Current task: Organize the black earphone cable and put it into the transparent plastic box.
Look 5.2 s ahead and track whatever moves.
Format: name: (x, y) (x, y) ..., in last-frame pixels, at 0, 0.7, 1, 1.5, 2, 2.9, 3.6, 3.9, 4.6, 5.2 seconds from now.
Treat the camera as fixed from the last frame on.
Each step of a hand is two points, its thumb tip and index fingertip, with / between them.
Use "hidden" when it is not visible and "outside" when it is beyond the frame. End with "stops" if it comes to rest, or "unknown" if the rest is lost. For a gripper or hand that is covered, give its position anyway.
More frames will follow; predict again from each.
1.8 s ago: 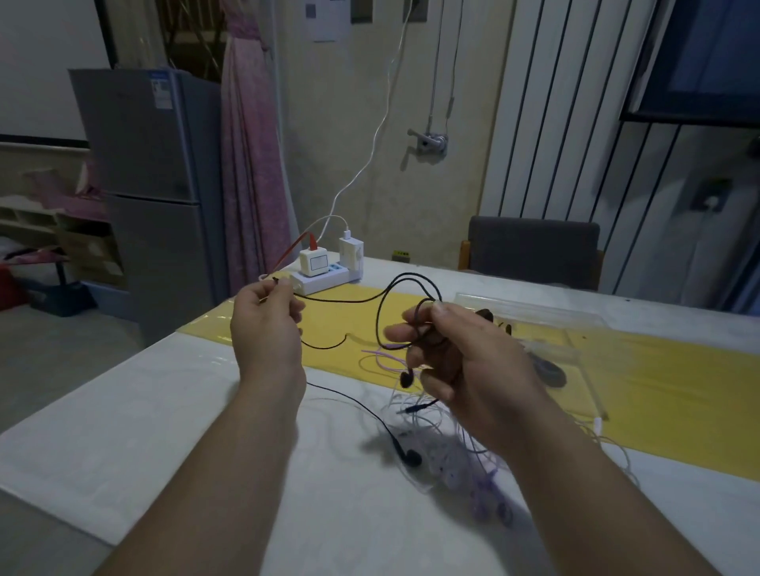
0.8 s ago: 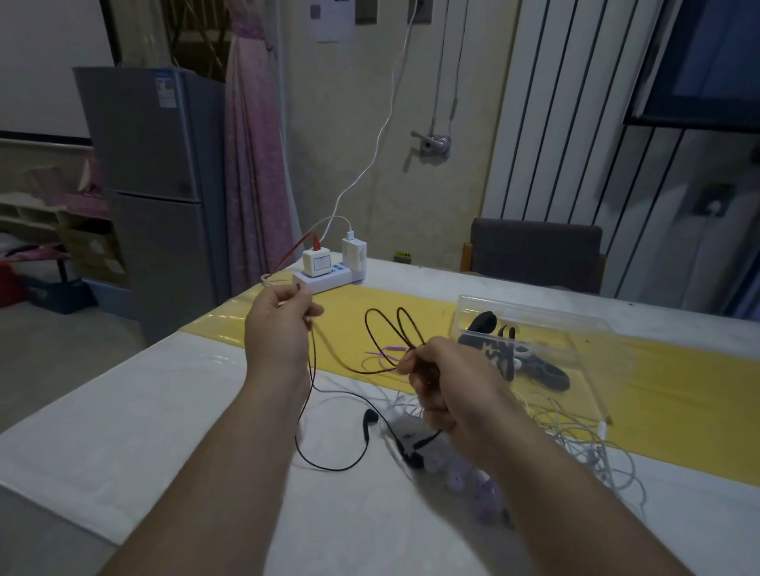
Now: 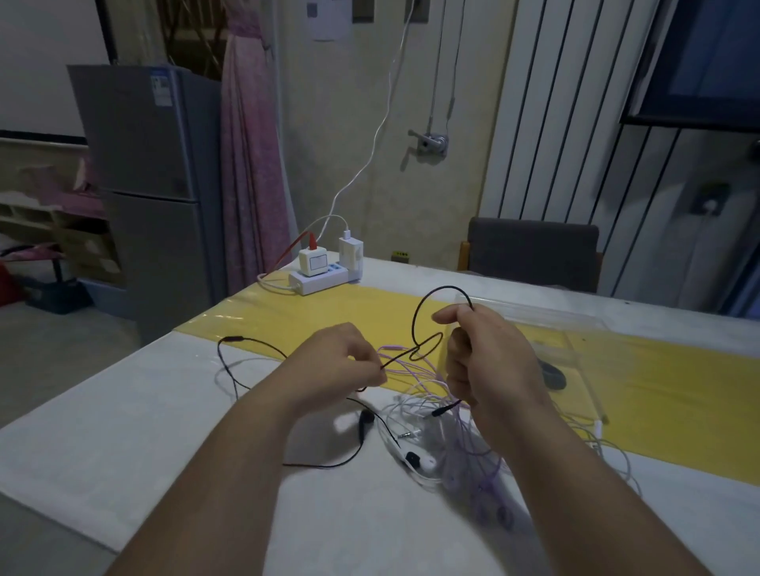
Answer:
black wired earphones: (386, 365) (347, 327) (338, 357) (363, 361) (366, 363) (368, 361) (376, 357) (386, 356) stops
left hand: (388, 372)/(386, 379) (302, 294)/(296, 291) (313, 336)/(296, 310) (352, 390)/(361, 388) (386, 407)/(354, 404) (382, 427)/(380, 412) (387, 393)/(384, 395) (393, 365)/(396, 380) (391, 340)/(390, 366) (391, 347)/(388, 345)
right hand: (456, 319)/(436, 321) (447, 344)/(442, 349) (422, 356)/(412, 372) (441, 340)/(422, 350) (430, 342)/(413, 355) (429, 339)/(412, 353) (431, 339)/(414, 352) (430, 344)/(415, 356) (432, 335)/(421, 349) (411, 365)/(404, 358)

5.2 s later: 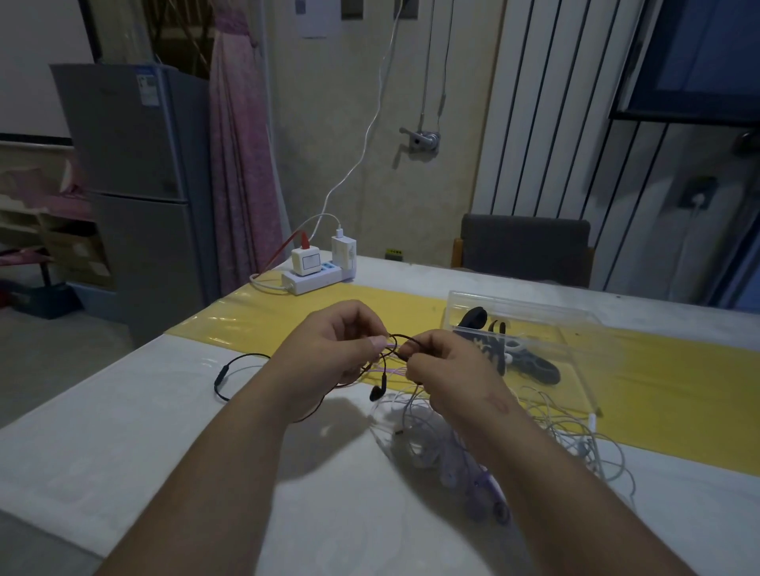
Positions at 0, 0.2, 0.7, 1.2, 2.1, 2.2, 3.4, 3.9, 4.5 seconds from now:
black wired earphones: (382, 356) (386, 356) (383, 347) (380, 316) (402, 327) (396, 325) (386, 383) (384, 313) (383, 321)
left hand: (385, 345)/(382, 343) (386, 342)/(385, 340) (394, 361)/(407, 326) (343, 299)/(344, 305) (324, 335)/(297, 350) (316, 340)/(296, 342) (395, 371)/(393, 291) (368, 305)/(361, 327) (355, 301)/(361, 334)
right hand: (406, 363)/(398, 356) (393, 372)/(382, 359) (421, 352)/(403, 360) (426, 315)/(431, 351) (529, 297)/(503, 315) (526, 293)/(491, 315) (450, 307)/(435, 313) (468, 291)/(452, 292) (482, 286)/(458, 323)

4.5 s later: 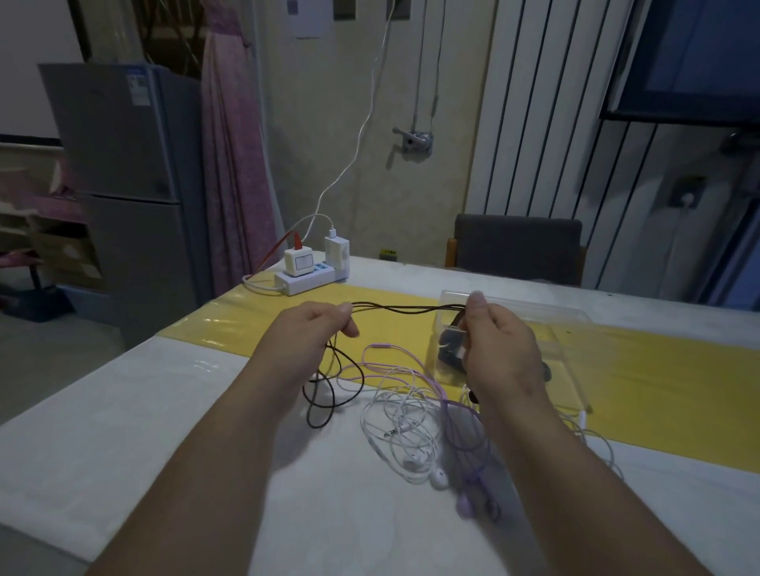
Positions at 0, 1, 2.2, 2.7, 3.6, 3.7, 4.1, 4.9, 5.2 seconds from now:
black wired earphones: (374, 321) (354, 317) (406, 337) (401, 334) (383, 324) (382, 321) (380, 326) (359, 327) (369, 355)
left hand: (347, 301)/(353, 334) (317, 278)/(336, 288) (362, 310)/(328, 343) (351, 306)/(324, 330) (262, 269)/(305, 272) (274, 267)/(313, 267) (296, 284)/(312, 288) (285, 267)/(303, 256) (327, 283)/(346, 299)
right hand: (472, 285)/(449, 322) (379, 369)/(379, 353) (484, 325)/(471, 328) (474, 333)/(457, 334) (447, 342)/(439, 346) (451, 347)/(441, 345) (452, 295)/(444, 330) (415, 331)/(402, 355) (417, 308)/(422, 354)

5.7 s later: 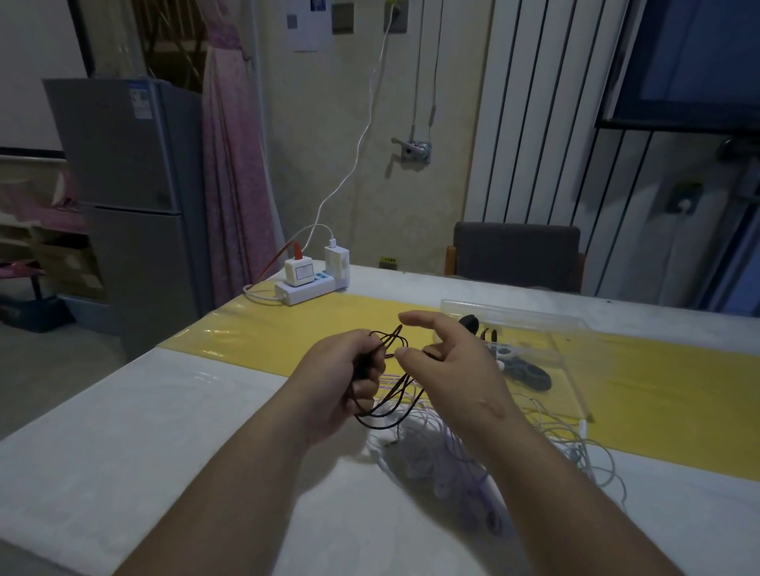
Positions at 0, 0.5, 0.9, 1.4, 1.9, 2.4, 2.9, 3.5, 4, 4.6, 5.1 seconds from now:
black wired earphones: (385, 382) (392, 383) (418, 352) (352, 401) (377, 408) (394, 424) (406, 425) (438, 447) (450, 430) (459, 437) (477, 435)
purple wired earphones: (451, 442) (451, 442) (451, 442) (451, 442) (451, 442) (451, 442) (451, 442) (519, 449) (505, 424) (520, 443) (526, 438)
white wired earphones: (406, 442) (406, 442) (406, 442) (406, 442) (406, 442) (406, 442) (406, 442) (472, 443) (467, 425) (474, 436) (497, 437)
grayish-white wired earphones: (570, 449) (570, 449) (570, 449) (570, 449) (570, 449) (583, 463) (569, 494) (543, 466) (511, 441) (515, 452) (528, 441)
left hand: (376, 345)/(378, 361) (391, 343)/(394, 366) (391, 342)/(390, 322) (339, 370)/(342, 368) (369, 391)/(384, 386) (380, 398)/(387, 398) (391, 361)/(360, 368) (429, 381)/(418, 404) (440, 395)/(459, 396) (436, 447)/(481, 372) (475, 448)/(483, 401)
right hand: (402, 345)/(399, 315) (414, 344)/(412, 348) (443, 339)/(458, 342) (353, 389)/(354, 396) (388, 426)/(385, 429) (411, 365)/(423, 384) (510, 376)/(518, 382) (509, 408)/(529, 424) (435, 442)/(460, 416) (499, 464)/(484, 443) (516, 475)/(513, 405)

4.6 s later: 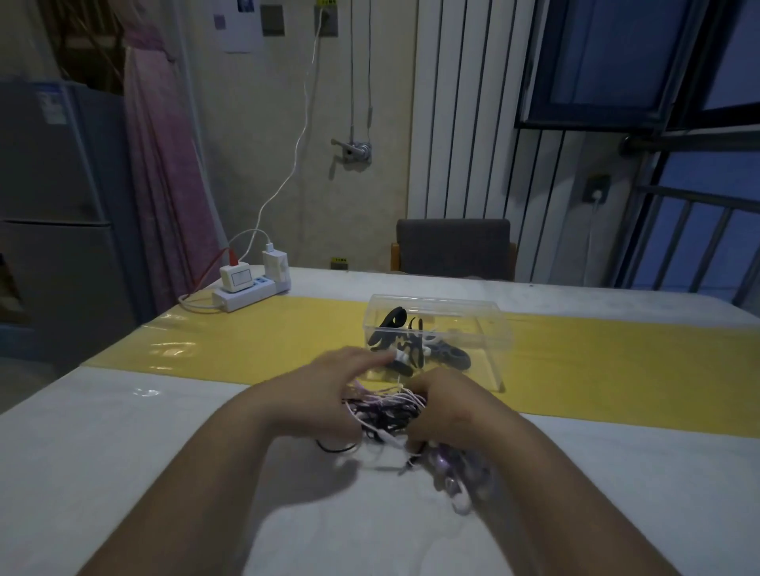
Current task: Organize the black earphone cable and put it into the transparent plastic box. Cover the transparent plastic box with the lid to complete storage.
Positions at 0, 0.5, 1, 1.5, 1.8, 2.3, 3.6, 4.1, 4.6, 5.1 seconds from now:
black wired earphones: (380, 417) (399, 414) (408, 377) (426, 250) (439, 207) (432, 320) (422, 332) (393, 359) stops
purple wired earphones: (401, 410) (419, 408) (433, 370) (455, 229) (466, 183) (439, 307) (437, 327) (417, 332) stops
white wired earphones: (386, 413) (411, 413) (421, 367) (446, 228) (458, 182) (435, 311) (440, 336) (438, 357) stops
grayish-white wired earphones: (416, 422) (433, 412) (439, 371) (462, 254) (470, 213) (439, 327) (451, 351) (462, 355) stops
transparent plastic box with hinged lid: (435, 342) (435, 342) (435, 342) (435, 342) (435, 342) (435, 342) (435, 342) (435, 342) (435, 350) (428, 380)
left hand: (359, 428)/(399, 357) (399, 426)/(408, 384) (395, 370)/(407, 366) (404, 258)/(427, 246) (416, 222)/(438, 208) (412, 320)/(423, 316) (431, 322)/(432, 327) (406, 265)/(412, 266) (384, 288)/(376, 289) (359, 305)/(351, 295)
right hand: (417, 437)/(405, 421) (431, 444)/(433, 384) (447, 393)/(426, 381) (462, 269)/(452, 262) (460, 225)/(456, 219) (443, 337)/(442, 333) (455, 332)/(449, 339) (476, 278)/(473, 284) (480, 300)/(480, 292) (495, 322)/(482, 307)

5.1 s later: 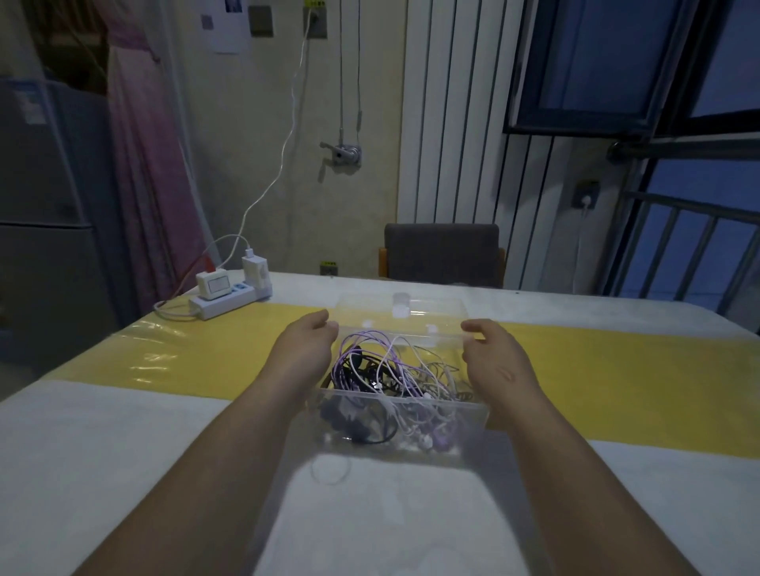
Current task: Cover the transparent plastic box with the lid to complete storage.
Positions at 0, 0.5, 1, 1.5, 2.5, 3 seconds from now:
transparent plastic box with hinged lid: (400, 397) (396, 396) (397, 394) (397, 383) stops
left hand: (332, 318)/(326, 306) (316, 310)/(326, 287) (321, 347)/(331, 336) (323, 330)/(350, 328) (379, 360)/(358, 324) (336, 327)/(339, 336)
right hand: (471, 336)/(459, 319) (486, 305)/(458, 317) (465, 346)/(459, 337) (468, 330)/(450, 329) (415, 363)/(429, 336) (469, 335)/(467, 319)

